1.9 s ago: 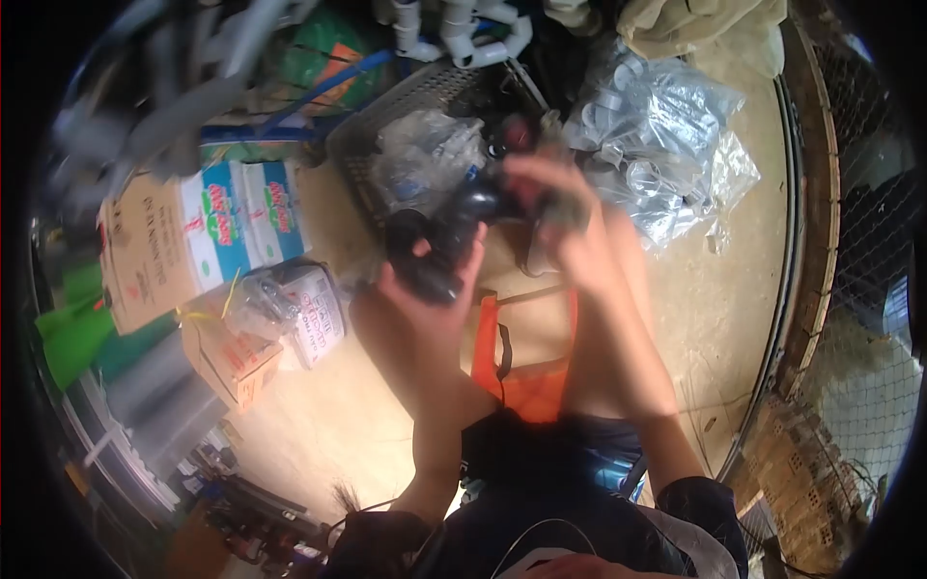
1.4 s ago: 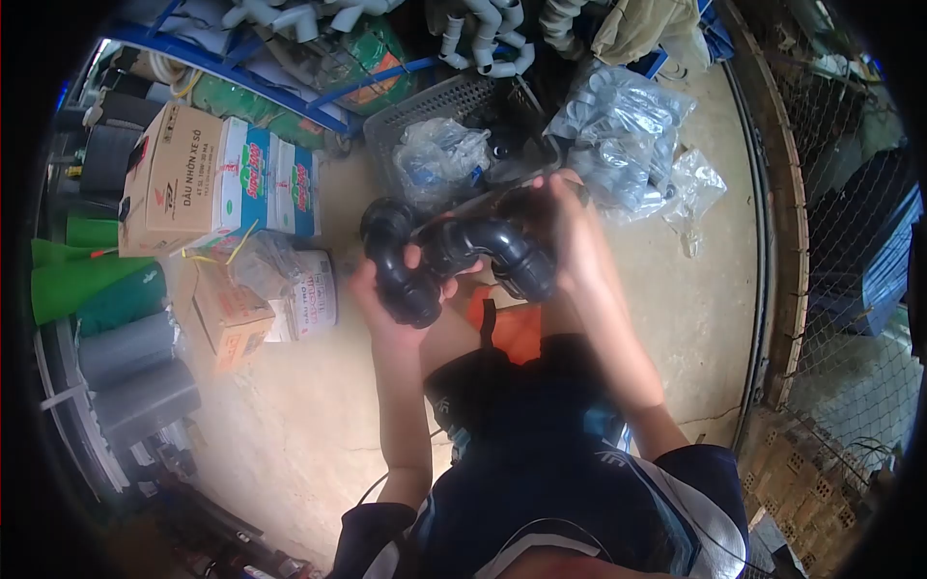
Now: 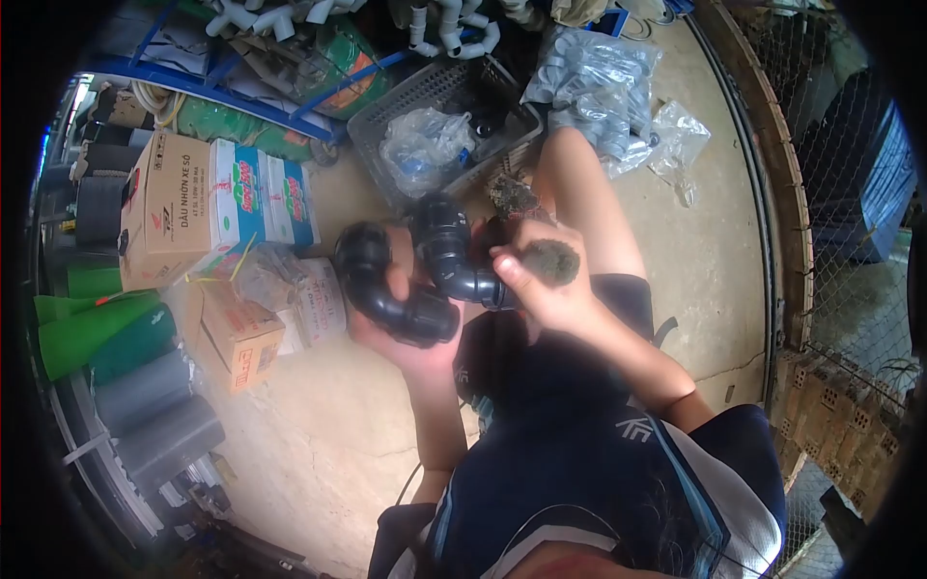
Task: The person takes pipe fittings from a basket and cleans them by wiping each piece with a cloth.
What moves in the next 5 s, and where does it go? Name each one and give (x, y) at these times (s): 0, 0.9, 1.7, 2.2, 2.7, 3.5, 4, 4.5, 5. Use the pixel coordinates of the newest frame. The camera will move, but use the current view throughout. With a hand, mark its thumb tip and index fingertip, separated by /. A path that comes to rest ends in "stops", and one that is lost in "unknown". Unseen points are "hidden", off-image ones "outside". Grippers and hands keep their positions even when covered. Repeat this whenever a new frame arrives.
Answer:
dark multicolored cloth: (533, 249) (496, 277) (500, 265) (490, 251) (520, 262) (529, 217) (561, 243) (551, 259) (566, 261)
black elbow pipe fitting: (377, 294) (385, 275) (369, 285) (378, 288) (346, 272) (398, 294) (406, 297) (462, 293) (455, 287)
black elbow pipe fitting: (452, 261) (457, 252) (461, 296) (464, 287) (451, 282) (446, 241) (475, 256) (495, 205) (499, 197)
left hand: (353, 290)/(391, 266) (366, 279)/(409, 236) (393, 321)/(400, 251) (372, 325)/(390, 305) (343, 285)/(392, 220) (388, 344)/(457, 317) (366, 356)/(466, 323) (484, 354)/(518, 309) (425, 324)/(492, 297)
right hand: (495, 256)/(526, 266) (514, 243)/(486, 231) (488, 247)/(480, 233) (489, 230)/(480, 210) (509, 261)/(481, 245) (482, 325)/(487, 263) (568, 218)/(527, 205) (507, 273)/(519, 237) (525, 301)/(521, 279)

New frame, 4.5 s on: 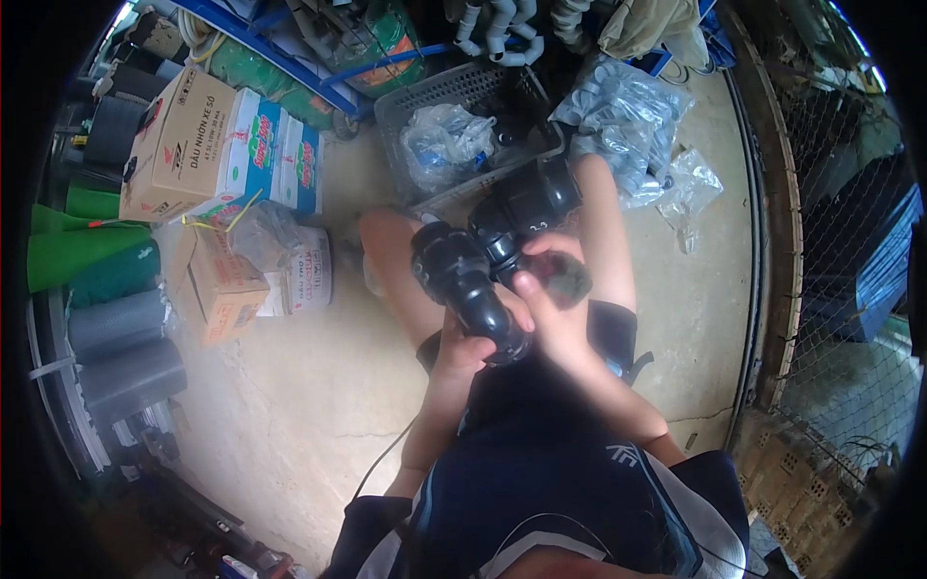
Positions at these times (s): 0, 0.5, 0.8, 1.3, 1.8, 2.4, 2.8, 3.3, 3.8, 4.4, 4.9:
dark multicolored cloth: (558, 275) (572, 279) (665, 238) (558, 228) (560, 212) (549, 291) (496, 239) (510, 217) (526, 224) (501, 220) (444, 218)
black elbow pipe fitting: (468, 289) (463, 283) (443, 289) (484, 303) (479, 299) (506, 367) (452, 345) (375, 302) (373, 257) (368, 266) (416, 224)
black elbow pipe fitting: (517, 213) (523, 206) (495, 219) (513, 253) (512, 250) (522, 318) (460, 289) (356, 271) hidden hidden hidden
left hand: (478, 352)/(517, 316) (427, 312)/(495, 299) (419, 325)/(478, 313) (497, 340)/(517, 307) (505, 352)/(511, 289) (507, 389)/(515, 324) (480, 377)/(438, 300) (352, 290)/(368, 286) (354, 246)/(366, 243) (362, 255)/(371, 253) (460, 279)/(447, 240)
right hand: (514, 280)/(532, 248) (524, 310)/(527, 288) (569, 339)/(613, 258) (557, 202)/(541, 201) (571, 281)/(560, 167) (559, 338)/(528, 309) (481, 243)/(480, 232) (507, 213)/(508, 206) (526, 214)/(530, 206) (499, 237)/(506, 219) (425, 244)/(430, 198)

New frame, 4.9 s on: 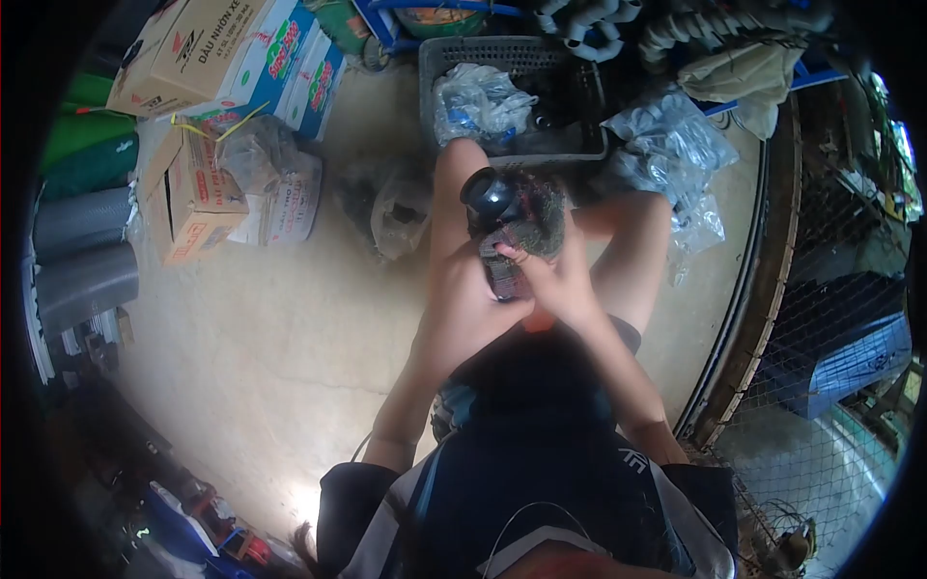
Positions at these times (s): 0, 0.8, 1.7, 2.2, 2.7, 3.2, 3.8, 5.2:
dark multicolored cloth: (530, 224) (668, 283) (627, 295) (687, 281) (646, 277) (632, 302) (654, 297) (589, 326)
black elbow pipe fitting: (492, 217) (615, 291) (586, 262) (582, 296) (559, 273) (574, 236) (640, 254) (584, 284)
left hand: (527, 294)/(524, 248) (598, 358)/(567, 310) (600, 337)/(571, 299) (563, 343)/(554, 300) (562, 310)/(546, 266) (582, 310)/(548, 243) (617, 566)/(608, 543) (570, 553)/(556, 543)
right hand: (500, 246)/(519, 194) (653, 278)/(647, 250) (584, 290)/(612, 250) (618, 330)/(669, 272) (640, 260)/(619, 231) (610, 356)/(582, 300) (636, 296)/(635, 275) (571, 327)/(591, 278)

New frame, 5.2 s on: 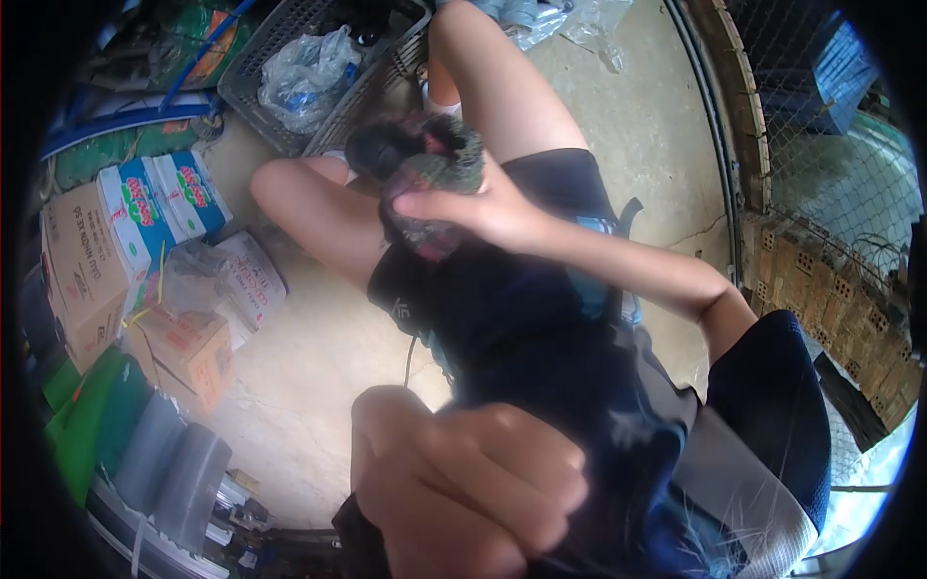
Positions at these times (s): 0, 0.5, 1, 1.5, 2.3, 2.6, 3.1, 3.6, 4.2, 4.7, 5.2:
dark multicolored cloth: (435, 185) (330, 206) (197, 299) (124, 376) (225, 17) (177, 116) (153, 225) (151, 286) (497, 55) (473, 52) (466, 50)
black elbow pipe fitting: (380, 151) (279, 222) (238, 306) (219, 363) (284, 195) (244, 256) (204, 341) (258, 319) (334, 242) (298, 204) hidden
left hand: (470, 569)/(468, 545) (287, 287)/(197, 257) (187, 240)/(149, 225) (201, 285)/(167, 279) (282, 207)/(236, 205) (209, 219)/(178, 194) (208, 206)/(192, 180) (230, 322)/(229, 293) (319, 246)/(328, 239) (286, 197)/(281, 200) (324, 193)/(319, 201)
right hand: (400, 208)/(396, 136) (317, 263)/(287, 211) (215, 450)/(174, 398) (172, 400)/(115, 371) (178, 77)/(253, 87) (151, 478)/(162, 403) (157, 459)/(161, 402) (186, 340)/(178, 306) (516, 20)/(490, 43) (495, 12)/(467, 37) (481, 16)/(458, 44)

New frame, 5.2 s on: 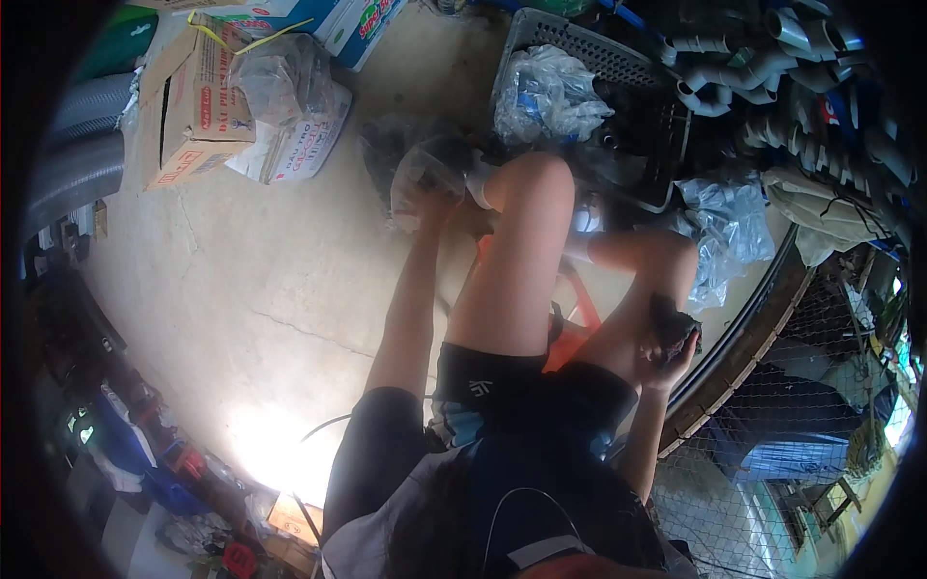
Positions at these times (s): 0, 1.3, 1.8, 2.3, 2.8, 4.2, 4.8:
dark multicolored cloth: (671, 329) (696, 304) (744, 249) (733, 255) (737, 244) (682, 489) (660, 413)
black elbow pipe fitting: hidden hidden (627, 136) (621, 114) (616, 130) (606, 488) (550, 477)
black elbow pipe fitting: hidden hidden hidden hidden (620, 163) hidden (639, 432)
left hand: (462, 198)/(446, 191) (460, 125)/(435, 105) (624, 149)/(620, 132) (614, 136)/(624, 123) (611, 157)/(615, 146) (590, 514)/(609, 502) (585, 463)/(603, 464)
right hand: (698, 332)/(674, 322) (726, 337)/(711, 301) (760, 260)/(746, 235) (760, 274)/(740, 251) (761, 262)/(740, 238) (643, 511)/(673, 489) (680, 383)/(645, 393)

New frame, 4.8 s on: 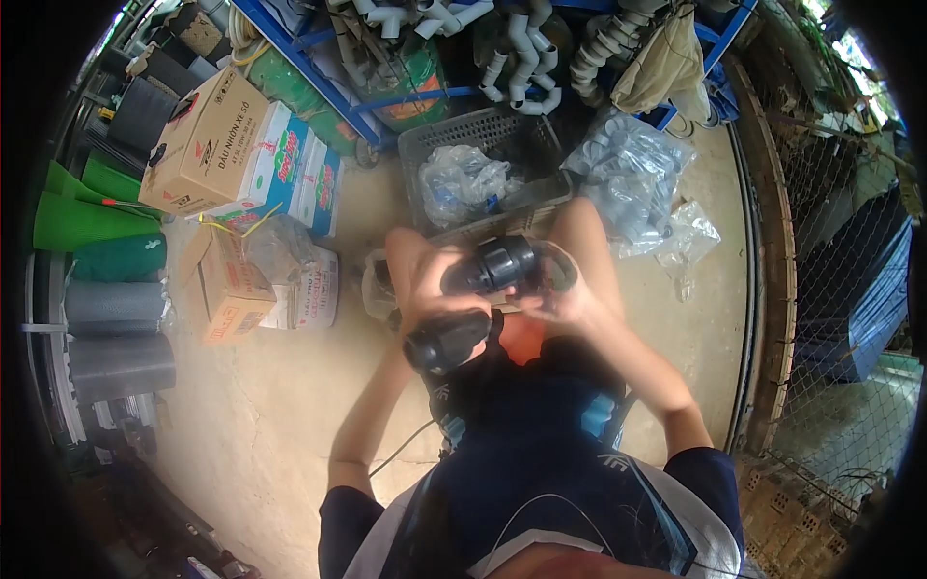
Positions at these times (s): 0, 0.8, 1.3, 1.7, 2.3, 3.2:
dark multicolored cloth: (550, 269) (557, 297) (489, 311) (518, 220) (479, 236) (561, 312)
black elbow pipe fitting: (446, 340) (471, 346) (398, 322) (350, 317) (388, 331) (403, 295)
black elbow pipe fitting: (495, 268) (522, 297) (481, 266) (476, 267) (449, 279) (513, 297)
left hand: (483, 326)/(486, 310) (489, 353)/(500, 332) (436, 364)/(442, 341) (377, 301)/(393, 295) (447, 318)/(431, 298) (462, 308)/(472, 273)
right hand: (538, 233)/(504, 253) (554, 260)/(524, 279) (487, 283)/(455, 281) (501, 242)/(512, 208) (492, 199)/(483, 207) (541, 279)/(509, 317)

